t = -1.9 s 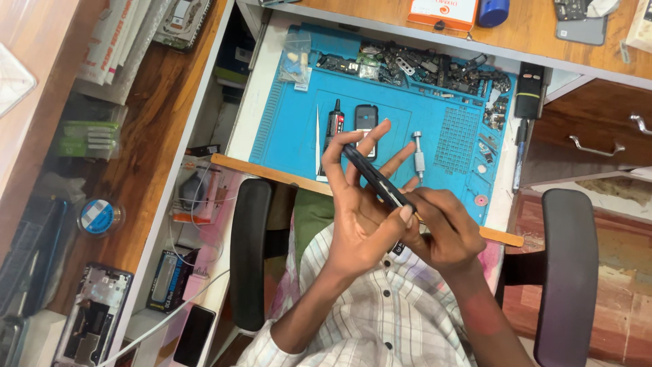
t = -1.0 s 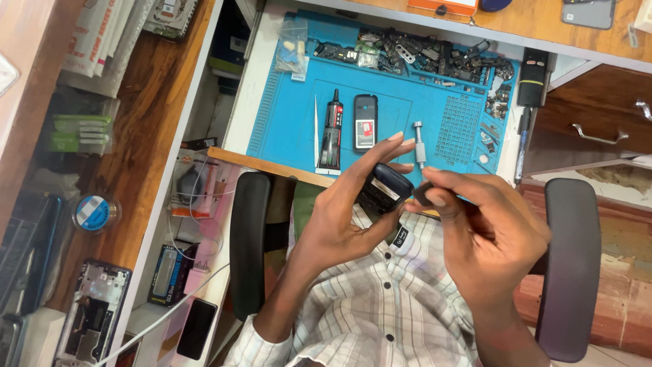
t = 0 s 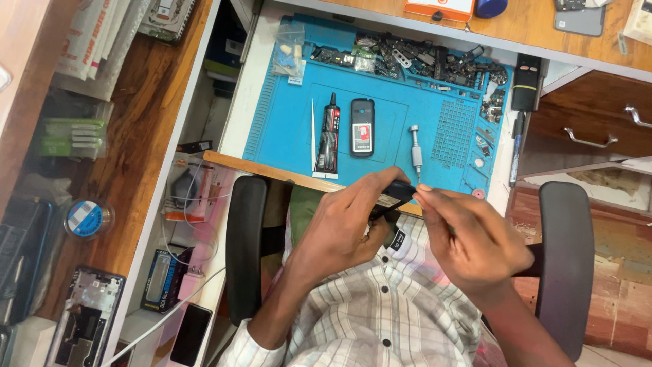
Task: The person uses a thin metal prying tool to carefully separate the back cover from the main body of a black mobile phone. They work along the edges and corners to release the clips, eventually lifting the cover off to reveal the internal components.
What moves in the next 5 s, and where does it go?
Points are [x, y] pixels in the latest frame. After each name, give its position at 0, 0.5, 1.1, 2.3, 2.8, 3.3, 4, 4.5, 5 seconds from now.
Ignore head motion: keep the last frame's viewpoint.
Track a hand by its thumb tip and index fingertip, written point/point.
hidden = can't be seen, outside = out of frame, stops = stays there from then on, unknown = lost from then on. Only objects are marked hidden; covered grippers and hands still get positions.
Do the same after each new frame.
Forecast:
black Samsung keypad phone: [391, 198] [396, 204] [402, 211] [391, 202] [394, 204] [402, 208] [407, 215] [397, 212] [395, 211]
thin flat metal prying tool: [418, 191] [421, 198] [423, 206] [420, 189] [418, 192] [422, 198] [428, 206] [428, 203] [425, 201]
left hand: [383, 220]/[396, 172] [389, 223]/[407, 174] [393, 230]/[414, 184] [395, 220]/[404, 176] [393, 219]/[403, 185] [387, 222]/[397, 201] [403, 225]/[414, 198] [404, 227]/[411, 195] [405, 226]/[409, 193]
right hand: [421, 196]/[427, 189] [428, 198]/[433, 185] [432, 211]/[429, 203] [431, 191]/[435, 176] [425, 197]/[432, 182] [422, 204]/[426, 194] [440, 206]/[438, 191] [437, 207]/[440, 194] [431, 206]/[440, 192]

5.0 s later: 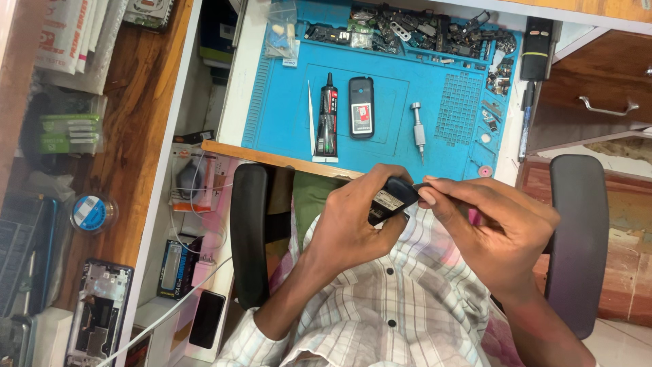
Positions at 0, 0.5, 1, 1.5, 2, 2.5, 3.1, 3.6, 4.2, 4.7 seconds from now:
black Samsung keypad phone: [391, 199] [398, 195] [397, 198] [399, 201] [402, 212] [396, 209] [405, 210] [392, 169] [389, 183] [386, 177]
thin flat metal prying tool: [421, 187] hidden hidden hidden hidden [424, 209] [429, 201] [433, 195] [430, 192] [428, 191]
left hand: [402, 213]/[405, 179] [397, 213]/[402, 181] [394, 221]/[397, 187] [388, 212]/[411, 149] [387, 224]/[422, 154] [394, 227]/[423, 140] [386, 212]/[446, 166] [399, 195]/[397, 132] [415, 186]/[396, 176] [393, 162]/[383, 162]
right hand: [428, 192]/[437, 176] [417, 195]/[424, 183] [419, 202]/[418, 191] [420, 199]/[417, 191] [425, 202]/[422, 191] [416, 217]/[410, 196] [424, 212]/[416, 194] [443, 182]/[434, 172] [428, 190]/[422, 179] [419, 195]/[407, 181]

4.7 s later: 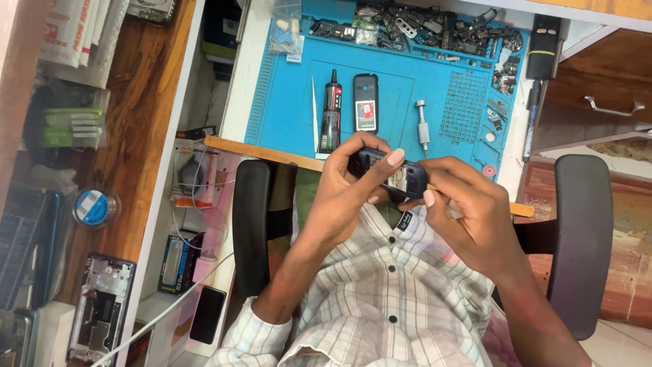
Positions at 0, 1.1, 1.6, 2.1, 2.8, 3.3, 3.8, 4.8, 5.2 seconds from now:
black Samsung keypad phone: [389, 173] [391, 162] [400, 158] [409, 151] [415, 156] [419, 157] [418, 156] [383, 148] [382, 144]
left hand: [397, 158]/[387, 159] [408, 158]/[389, 132] [418, 180]/[410, 135] [420, 174]/[412, 130] [421, 184]/[414, 131] [428, 186]/[417, 131] [422, 182]/[420, 128] [393, 141]/[370, 109] [394, 142]/[376, 110]
right hand: [423, 191]/[410, 178] [421, 181]/[409, 171] [427, 172]/[425, 156] [420, 161]/[420, 146] [415, 165]/[417, 146] [421, 162]/[421, 143] [428, 161]/[431, 145] [411, 177]/[406, 158] [411, 172]/[407, 157]

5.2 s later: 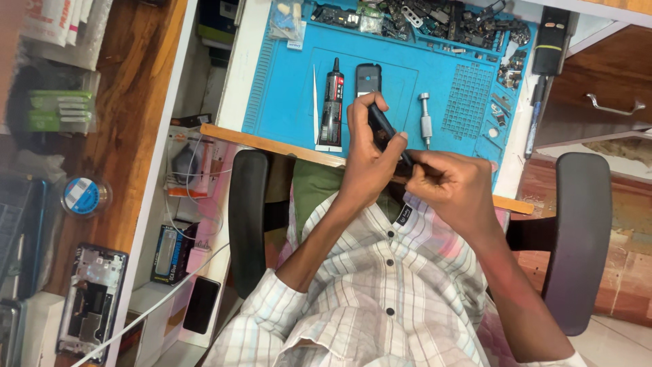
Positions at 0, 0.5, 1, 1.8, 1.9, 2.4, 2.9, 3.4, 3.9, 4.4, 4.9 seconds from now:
thin flat metal prying tool: [430, 177] [432, 178] hidden hidden hidden hidden [426, 191] [416, 192] [424, 189] [419, 190] hidden
left hand: [402, 138]/[385, 104] [413, 139]/[402, 114] [385, 118]/[409, 119] [395, 111]/[383, 93] [388, 109]/[377, 90] [411, 161]/[388, 78] [410, 169]/[382, 76] [412, 165]/[379, 84] [404, 161]/[372, 85] [414, 157]/[374, 93] [419, 173]/[396, 97]
right hand: [418, 170]/[414, 154] [416, 173]/[416, 164] [415, 160]/[413, 159] [413, 163]/[401, 145] [410, 167]/[401, 152] [417, 164]/[415, 146] [408, 179]/[412, 152] [396, 180]/[405, 157] [403, 172]/[408, 149] [395, 175]/[409, 153] [415, 166]/[410, 147]

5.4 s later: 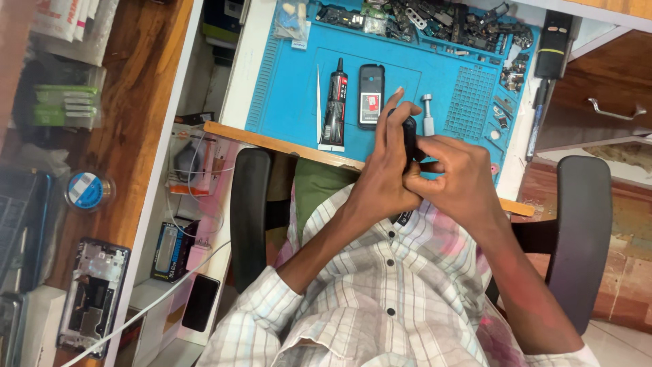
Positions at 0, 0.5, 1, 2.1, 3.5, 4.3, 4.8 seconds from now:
black Samsung keypad phone: [410, 143] [404, 139] [397, 138] [405, 138] [379, 164] [376, 150] [376, 153]
left hand: [412, 169]/[413, 104] [409, 163]/[409, 99] [406, 160]/[402, 98] [412, 161]/[406, 102] [367, 213]/[373, 69] [399, 183]/[377, 100] [403, 179]/[371, 110]
right hand: [415, 168]/[411, 143] [412, 165]/[411, 137] [408, 160]/[408, 132] [406, 161]/[412, 121] [468, 124]/[480, 102] [394, 207]/[393, 167] [392, 195]/[397, 164]

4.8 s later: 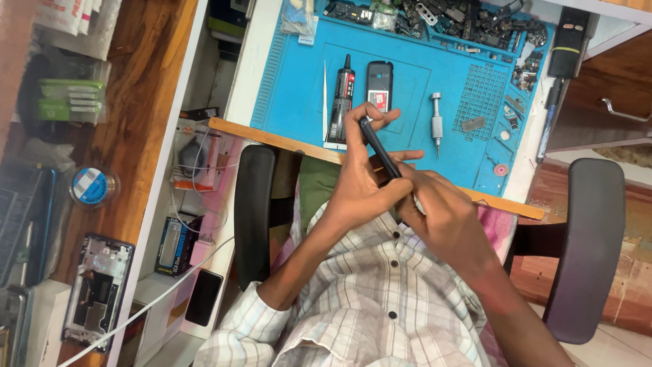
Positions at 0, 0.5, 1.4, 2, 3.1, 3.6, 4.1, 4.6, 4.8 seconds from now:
black Samsung keypad phone: [381, 151] [392, 135] [418, 122] [419, 119] [416, 117] [417, 132] [417, 141] stops
left hand: [408, 178]/[377, 108] [411, 153]/[370, 113] [407, 139]/[409, 121] [408, 143]/[414, 110] [406, 135]/[412, 105] [430, 141]/[415, 93] [424, 151]/[415, 97] [421, 165]/[419, 108] [419, 168]/[433, 120]
right hand: [397, 193]/[402, 163] [430, 154]/[418, 133] [418, 122]/[434, 85] [416, 121]/[428, 88] [413, 120]/[427, 87] [436, 128]/[436, 103] [434, 131]/[436, 101] [437, 136]/[433, 110] [443, 141]/[435, 117]

